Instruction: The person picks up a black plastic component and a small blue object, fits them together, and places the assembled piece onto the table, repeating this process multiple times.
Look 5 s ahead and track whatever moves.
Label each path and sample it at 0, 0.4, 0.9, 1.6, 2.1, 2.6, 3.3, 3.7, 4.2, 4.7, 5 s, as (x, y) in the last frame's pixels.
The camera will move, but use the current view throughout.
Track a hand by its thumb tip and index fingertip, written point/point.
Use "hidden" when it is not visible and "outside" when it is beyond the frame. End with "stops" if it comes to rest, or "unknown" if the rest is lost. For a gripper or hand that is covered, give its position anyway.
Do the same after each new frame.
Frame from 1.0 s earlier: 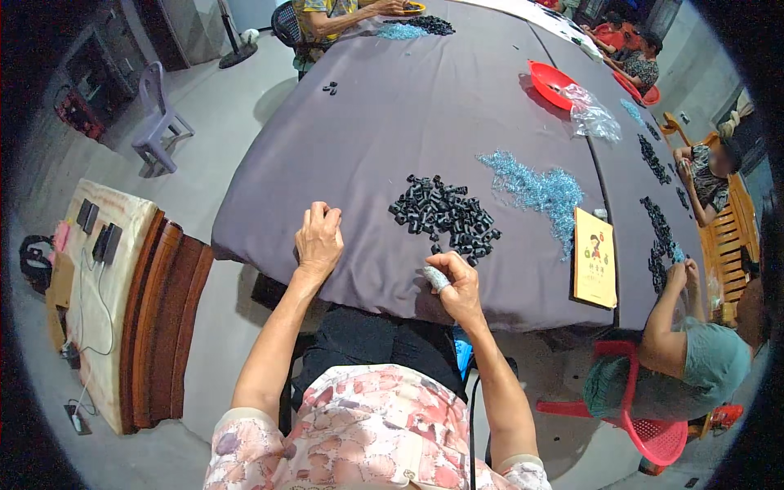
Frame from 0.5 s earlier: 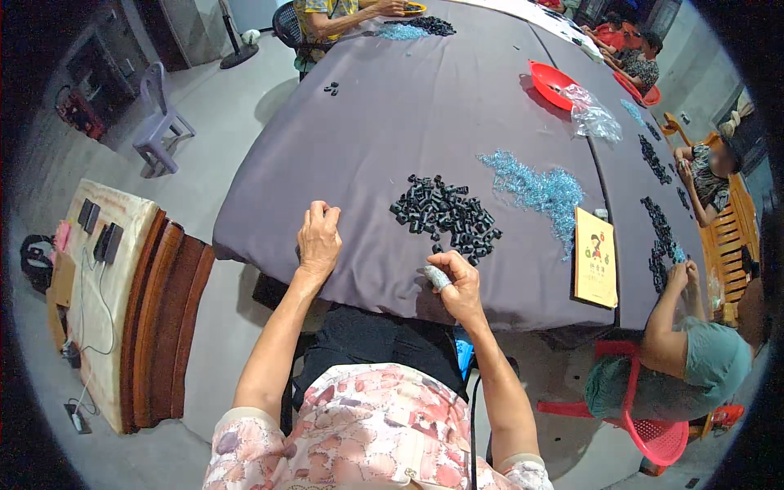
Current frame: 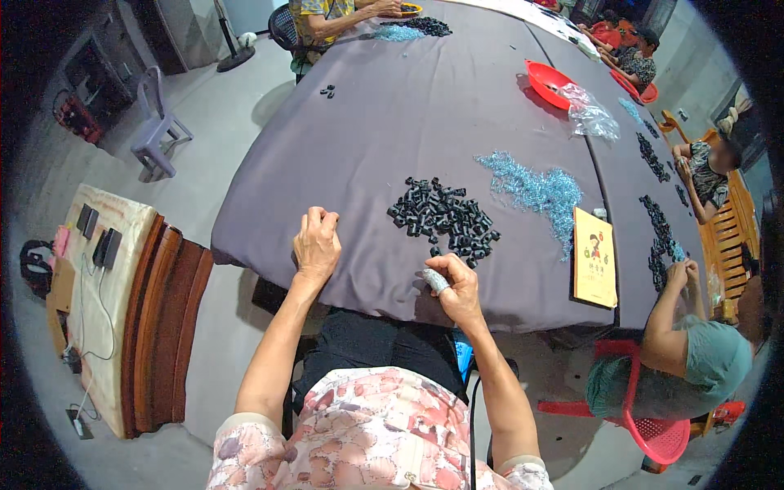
handful of black plastic components: hidden hidden hidden (258, 238) (237, 290) hidden hidden hidden hidden hidden hidden
left hand: (329, 225)/(333, 219) (326, 227)/(330, 222) (329, 227)/(331, 223) (256, 215)/(263, 214) (227, 270)/(235, 276) (249, 281)/(261, 278) (223, 267)/(218, 259) (384, 238)/(388, 230) (406, 234)/(408, 231) unknown
right hand: (434, 278)/(429, 265) (433, 277)/(429, 265) (433, 278)/(429, 265) (430, 274)/(428, 267) (440, 270)/(435, 260) (447, 270)/(440, 258) (435, 273)/(434, 265) (453, 263)/(451, 254) (507, 208)/(506, 197) (512, 206)/(513, 202) (509, 232)/(508, 227)

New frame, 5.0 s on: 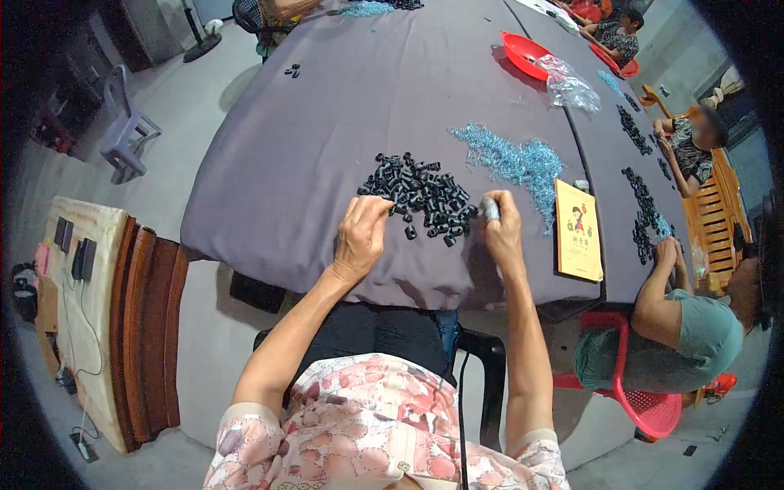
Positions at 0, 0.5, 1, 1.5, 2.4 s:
black plastic component: (392, 209) (442, 249) hidden hidden hidden
small blue piece: (483, 197) (444, 247) hidden hidden hidden
left hand: (387, 213)/(390, 206) (437, 248)/(443, 241) (428, 236)/(427, 244) (430, 231)/(427, 249) (431, 238)/(423, 258)
right hand: (490, 206)/(489, 201) (449, 249)/(447, 245) (440, 251)/(438, 243) (443, 251)/(437, 243) (485, 235)/(484, 230)

